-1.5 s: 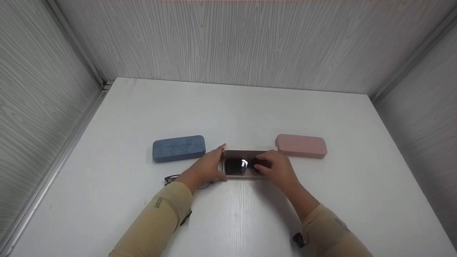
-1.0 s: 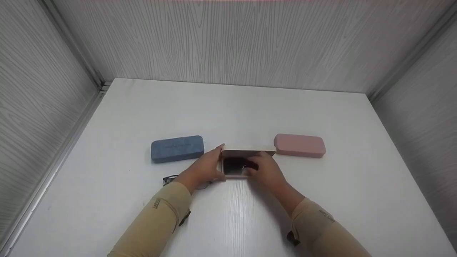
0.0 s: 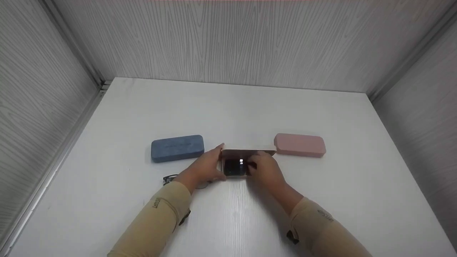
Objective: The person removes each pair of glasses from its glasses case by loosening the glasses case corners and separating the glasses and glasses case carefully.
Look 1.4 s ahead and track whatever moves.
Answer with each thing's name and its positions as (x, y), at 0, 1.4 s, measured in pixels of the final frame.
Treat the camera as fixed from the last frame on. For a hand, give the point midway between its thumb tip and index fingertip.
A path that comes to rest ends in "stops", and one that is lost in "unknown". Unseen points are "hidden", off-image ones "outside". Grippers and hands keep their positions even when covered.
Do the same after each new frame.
black sunglasses: (247, 166) (245, 187)
right hand: (246, 162) (245, 180)

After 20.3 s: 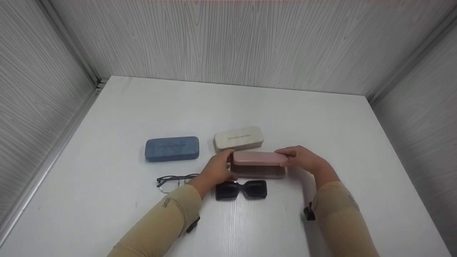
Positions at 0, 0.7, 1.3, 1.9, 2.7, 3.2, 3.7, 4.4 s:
yellow sunglasses: hidden (259, 166) (259, 166) (259, 166) (259, 165) (266, 163) (287, 168) (290, 186)
right hand: (273, 154) (272, 141) (277, 138) (266, 150) (258, 160) (266, 160) (284, 165) (289, 179)

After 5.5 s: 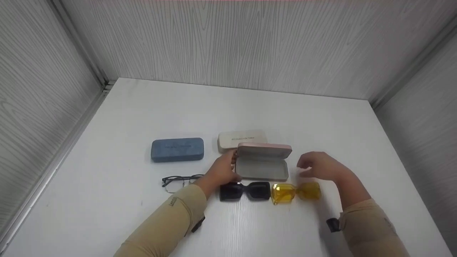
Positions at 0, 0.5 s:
right hand: (294, 167) (286, 139)

